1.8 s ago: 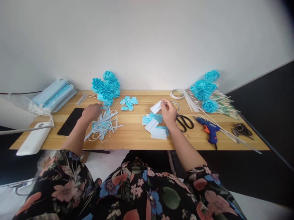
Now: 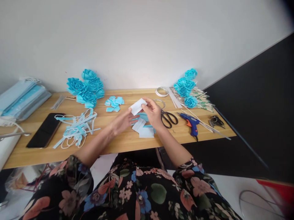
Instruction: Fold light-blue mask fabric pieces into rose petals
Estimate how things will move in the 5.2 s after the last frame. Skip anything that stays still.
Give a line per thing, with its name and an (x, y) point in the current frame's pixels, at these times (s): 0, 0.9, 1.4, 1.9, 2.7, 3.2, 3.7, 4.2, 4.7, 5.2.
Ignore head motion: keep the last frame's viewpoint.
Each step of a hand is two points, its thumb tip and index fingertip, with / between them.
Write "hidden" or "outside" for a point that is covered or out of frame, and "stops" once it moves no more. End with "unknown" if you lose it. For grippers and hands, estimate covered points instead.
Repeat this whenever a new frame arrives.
left hand: (133, 108)/(139, 108) (131, 103)/(135, 103) (131, 103)/(135, 104) (132, 103)/(135, 104) (136, 106)/(137, 105) (137, 108)/(137, 104) (137, 107)/(138, 105) (138, 109)/(135, 102) (136, 107)/(133, 99) (137, 107)/(136, 111)
right hand: (142, 105)/(141, 99) (141, 106)/(137, 103) (141, 108)/(140, 108) (141, 108)/(140, 109) (141, 108)/(139, 109) (140, 108)/(141, 108) (141, 108)/(141, 105) (141, 107)/(140, 102) (140, 110)/(137, 101) (140, 110)/(137, 101)

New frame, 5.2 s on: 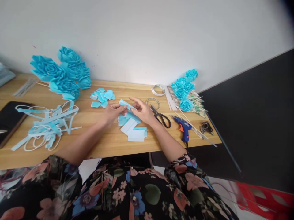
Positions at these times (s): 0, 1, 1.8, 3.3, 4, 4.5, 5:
light-blue and white mask fabric rectangle: (127, 106) (131, 112) (136, 118) hidden hidden hidden hidden
black-handled scissors: (160, 118) (159, 121) (178, 129) (147, 136) (149, 134) (148, 135) (149, 141)
thin white tape roll: (153, 104) (153, 104) (154, 104) (138, 105) (142, 108) (143, 108) (138, 104)
left hand: (128, 106)/(127, 110) (132, 112)/(126, 118) (150, 108)/(150, 108) (132, 108)/(134, 114) (136, 116)/(137, 119) (134, 114)/(135, 118) (131, 108)/(134, 116)
right hand: (132, 109)/(130, 99) (159, 118)/(158, 113) (172, 122)/(174, 115) (151, 137)/(135, 127) (147, 129)/(136, 128) (143, 131)/(134, 130) (149, 141)/(139, 133)

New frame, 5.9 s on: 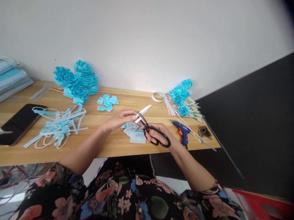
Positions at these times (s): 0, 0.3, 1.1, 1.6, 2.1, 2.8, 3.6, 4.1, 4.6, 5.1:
black-handled scissors: (152, 131) (152, 132) (154, 132) (154, 131) (152, 131) (148, 128) (149, 127) (152, 125) (144, 134) (152, 130)
left hand: (138, 118)/(138, 122) (138, 118)/(138, 122) (135, 112)/(133, 119) (135, 112)/(136, 120) (135, 111)/(137, 119) (139, 119)/(136, 123) (139, 121)/(139, 123) (140, 119)/(138, 125) (137, 111)/(135, 117) (136, 111)/(137, 117)
right hand: (149, 131)/(140, 131) (149, 131)/(140, 131) (153, 136)/(141, 131) (155, 134)/(142, 131) (154, 133)/(140, 132) (149, 128)/(134, 129) (150, 125)/(139, 131) (153, 122)/(140, 128) (139, 142)/(132, 137) (151, 131)/(140, 131)

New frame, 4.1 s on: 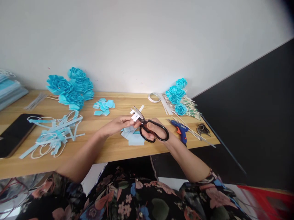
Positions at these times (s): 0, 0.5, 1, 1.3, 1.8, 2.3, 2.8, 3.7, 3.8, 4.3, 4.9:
black-handled scissors: (148, 126) (140, 136) (149, 131) (148, 131) (148, 130) (149, 131) (150, 132) (146, 136) (152, 135) (179, 140) (159, 134)
thin white tape roll: (140, 110) (137, 109) (137, 110) (139, 110) (139, 110) (138, 110) (139, 110) (137, 108) (136, 108) (152, 113) (152, 113)
left hand: (135, 121)/(134, 128) (132, 113)/(131, 120) (131, 113)/(133, 119) (132, 116)/(131, 122) (132, 116)/(131, 122) (133, 115)/(132, 122) (132, 116)/(132, 122) (132, 114)/(132, 119) (132, 114)/(133, 118) (150, 119)/(155, 110) (118, 184)/(127, 178)
right hand: (147, 124)/(136, 131) (135, 145)/(129, 140) (146, 133)/(136, 133) (145, 130)/(137, 133) (144, 129)/(141, 137) (144, 129)/(140, 136) (145, 129)/(139, 136) (142, 143)/(135, 133) (154, 139)/(147, 126) (185, 138)/(175, 133) (161, 122)/(160, 123)

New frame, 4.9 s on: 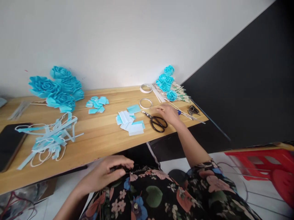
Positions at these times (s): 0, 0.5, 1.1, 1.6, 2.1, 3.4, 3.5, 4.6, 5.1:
light-blue and white mask fabric rectangle: (134, 109) (134, 109) (134, 109) (131, 108) (121, 103) (102, 102) (102, 102) (105, 105) (105, 105)
black-handled scissors: (156, 122) (156, 122) (153, 119) (142, 114) stops
left hand: (126, 169)/(134, 163) (121, 161)/(128, 155) (133, 129)/(136, 127) (132, 128)/(132, 126) (124, 112)/(129, 113) (112, 102)/(113, 100) (113, 103)/(114, 100) (116, 106)/(116, 104) (116, 106)/(116, 104)
right hand: (157, 110)/(155, 111) (149, 105)/(147, 103) (153, 120)/(154, 113) (138, 106)/(138, 103) (130, 103)/(130, 102) (122, 104)/(117, 100) (120, 105)/(117, 103) (119, 106)/(119, 106) (120, 106)/(121, 107)

